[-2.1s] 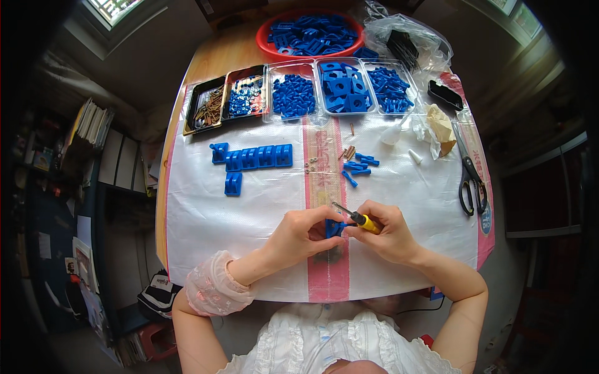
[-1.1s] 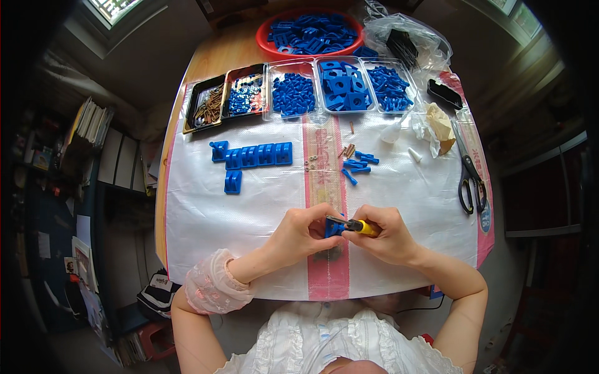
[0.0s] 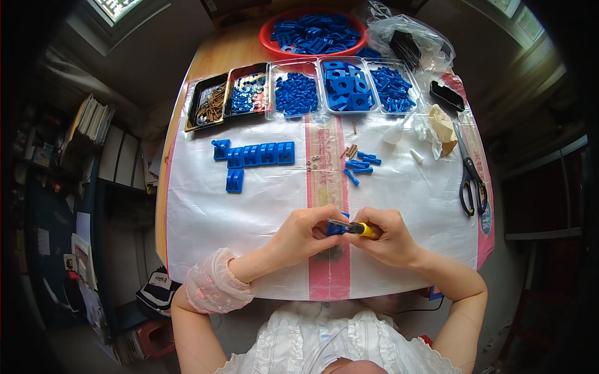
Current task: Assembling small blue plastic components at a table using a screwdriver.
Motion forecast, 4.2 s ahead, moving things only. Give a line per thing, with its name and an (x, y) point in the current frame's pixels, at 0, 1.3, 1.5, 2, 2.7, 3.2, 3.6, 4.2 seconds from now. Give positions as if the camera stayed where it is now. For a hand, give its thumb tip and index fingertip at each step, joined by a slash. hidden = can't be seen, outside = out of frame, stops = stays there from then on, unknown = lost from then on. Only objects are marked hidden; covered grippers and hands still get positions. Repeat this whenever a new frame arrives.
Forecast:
yellow-handled screwdriver: (356, 228) (362, 211) (361, 211) (360, 212) (359, 212) (360, 213) (364, 209) (383, 189)
blue plastic base with attached lever: (337, 226) (196, 174) (196, 156) (205, 151) stops
blue slotted plastic base: (235, 180) (235, 180) (235, 180) (235, 180) (235, 180) (235, 179) (308, 196) (320, 204)
left hand: (340, 239)/(343, 224) (194, 171)/(190, 168) (194, 154)/(190, 152) (204, 148)/(201, 144) (199, 164)/(194, 161) (239, 181)/(229, 176) (307, 205)/(304, 186) (325, 198)/(321, 191)
right hand: (348, 238)/(356, 231) (357, 219)/(361, 214) (357, 220)/(360, 214) (357, 222)/(359, 216) (358, 223)/(358, 215) (358, 224)/(357, 216) (359, 218)/(360, 212) (372, 196)/(374, 185)

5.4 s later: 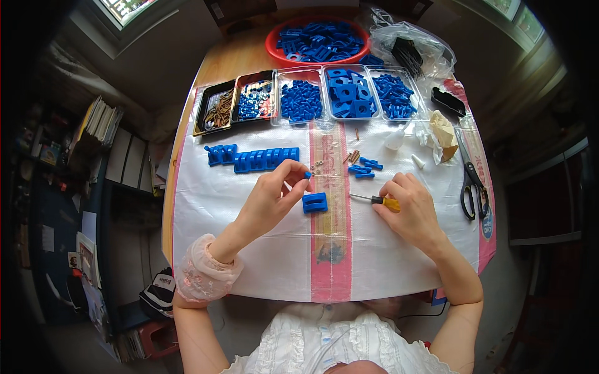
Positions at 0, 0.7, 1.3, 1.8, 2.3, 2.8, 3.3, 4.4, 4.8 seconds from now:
small blue plastic lever: (308, 175) (326, 208) (363, 217) (364, 216) (315, 194) (314, 195) (312, 196) (319, 188) (319, 189)
left hand: (306, 184)/(307, 175) (324, 210)/(333, 204) (318, 216)/(312, 191) (315, 214)/(316, 194) (317, 211)/(314, 192) (316, 211)/(313, 193) (316, 210)/(314, 193) (319, 209)/(322, 184) (320, 210)/(323, 186)
right hand: (380, 202)/(388, 195) (369, 212)/(369, 201) (363, 221)/(362, 211) (368, 220)/(369, 210) (322, 194)/(321, 188) (318, 198)/(318, 192) (318, 200)/(320, 196) (318, 181)/(318, 181) (319, 181)/(318, 181)

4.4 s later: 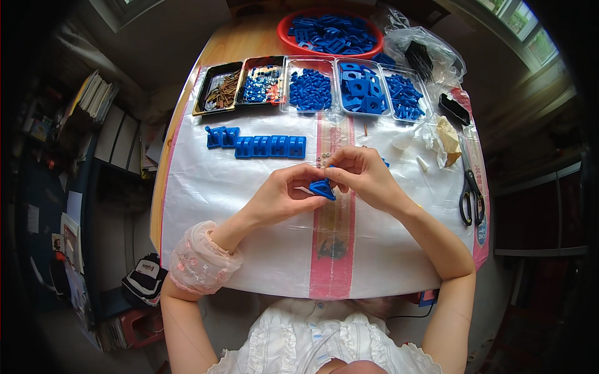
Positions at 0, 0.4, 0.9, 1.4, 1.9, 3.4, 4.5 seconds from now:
blue slotted plastic base: (322, 190) (322, 190) (320, 190) (313, 174) (314, 174) (323, 171) (317, 170)
small blue plastic lever: (326, 180) (326, 181) (323, 179) (311, 160) (311, 158) (318, 156) (311, 161)
small copper pin: hidden hidden hidden hidden (345, 157) (333, 168) (328, 165)
left hand: (324, 202)/(327, 176) (324, 204)/(328, 178) (322, 200)/(325, 177) (317, 187)/(313, 165) (317, 184)/(312, 168) (313, 175)/(319, 155) (311, 175)/(315, 160)
right hand: (326, 173)/(325, 173) (326, 173)/(325, 173) (326, 170)/(322, 166) (362, 148)/(363, 146) (354, 156)/(352, 152) (334, 170)/(336, 167) (330, 170)/(331, 163)

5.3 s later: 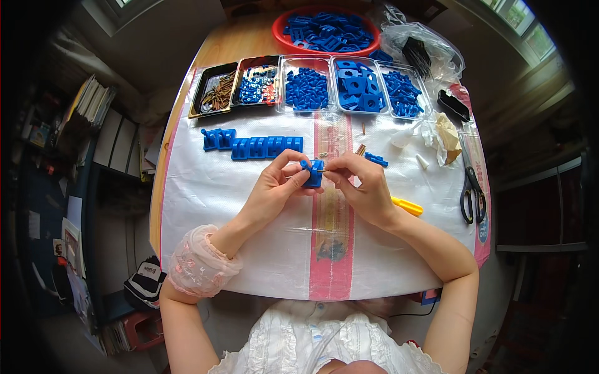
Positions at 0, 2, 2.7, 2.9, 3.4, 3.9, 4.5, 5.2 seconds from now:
blue slotted plastic base: (313, 175) (312, 180) (311, 180) (313, 181) (311, 188) (314, 185) (311, 184) (315, 189)
small copper pin: (322, 171) hidden hidden hidden hidden hidden (328, 176) (322, 189)
left hand: (306, 172)/(309, 162) (305, 167)/(312, 168) (308, 184)/(314, 169) (308, 176)/(314, 168) (306, 177)/(311, 178) (309, 178)/(314, 174) (303, 172)/(317, 171) (307, 177)/(321, 175)
right hand: (328, 176)/(328, 169) (329, 180)/(317, 147) (328, 182)/(314, 157) (328, 182)/(313, 158) (327, 192)/(311, 164) (327, 186)/(322, 148) (333, 183)/(339, 173) (326, 198)/(335, 197)

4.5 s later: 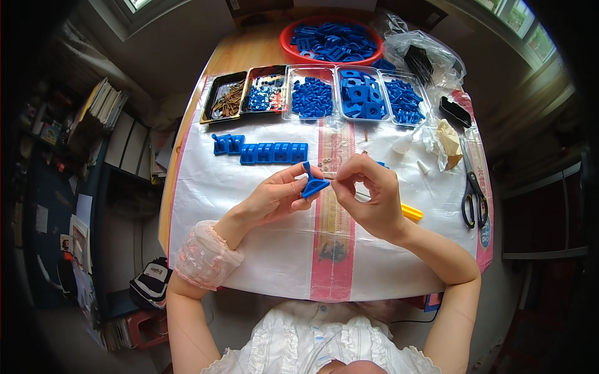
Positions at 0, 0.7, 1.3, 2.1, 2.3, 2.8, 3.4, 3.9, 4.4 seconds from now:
blue slotted plastic base: (314, 187) (318, 192) (320, 189) (316, 184) (317, 186) (315, 187) (321, 190) (321, 190) (342, 228)
small blue plastic lever: (308, 170) (313, 176) (314, 179) (307, 171) (309, 173) (305, 173) (313, 181) (318, 182) (339, 223)
small copper pin: (329, 179) (324, 191) (324, 189) (322, 182) (321, 186) (325, 186) hidden hidden hidden
left hand: (306, 176)/(321, 175) (310, 181)/(324, 179) (312, 182)/(319, 176) (308, 175)/(313, 171) (308, 178)/(314, 173) (305, 178)/(313, 175) (313, 184)/(318, 180) (317, 188)/(322, 182) (337, 222)/(340, 216)
right hand: (334, 186)/(339, 176) (328, 200)/(336, 199) (328, 197)/(335, 195) (321, 197)/(327, 186) (323, 197)/(328, 188) (330, 194)/(336, 192) (327, 201)/(331, 199) (330, 199)/(339, 196) (345, 237)/(346, 218)

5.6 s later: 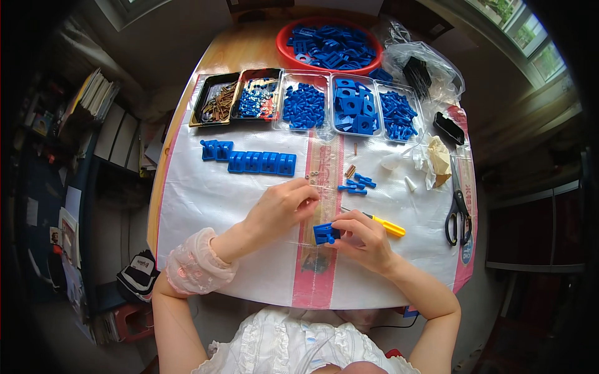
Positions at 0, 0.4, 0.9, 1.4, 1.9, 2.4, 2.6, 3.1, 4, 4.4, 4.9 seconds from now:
yellow-handled screwdriver: (370, 217) (370, 217) (370, 217) (370, 217) (370, 217) (368, 219) (373, 207) (349, 221) (346, 222) stops
blue slotted plastic base: (327, 234) (325, 236) (325, 234) (325, 235) (325, 225) (312, 192) (314, 192) (312, 191) (314, 193) (314, 194) (309, 191)
small blue plastic lever: (325, 239) (325, 236) (327, 231) (328, 232) (328, 213) (304, 179) (305, 181) (309, 182) (315, 186) (316, 188) (312, 184)
left hand: (314, 203)/(315, 198) (317, 229)/(323, 221) (320, 246)/(327, 228) (318, 245)/(325, 229) (320, 229)/(322, 218) (305, 193)/(308, 187) (308, 196)/(309, 189) (311, 196)/(308, 188) (314, 202)/(309, 192) stops
right hand: (332, 245)/(336, 226) (328, 245)/(333, 226) (330, 244)/(334, 225) (328, 245)/(333, 226) (333, 238)/(339, 219) (371, 225)/(380, 215) (371, 218)/(381, 209) (354, 233)/(359, 222) (355, 232)/(356, 224) (345, 237)/(355, 224) (345, 233)/(354, 226)

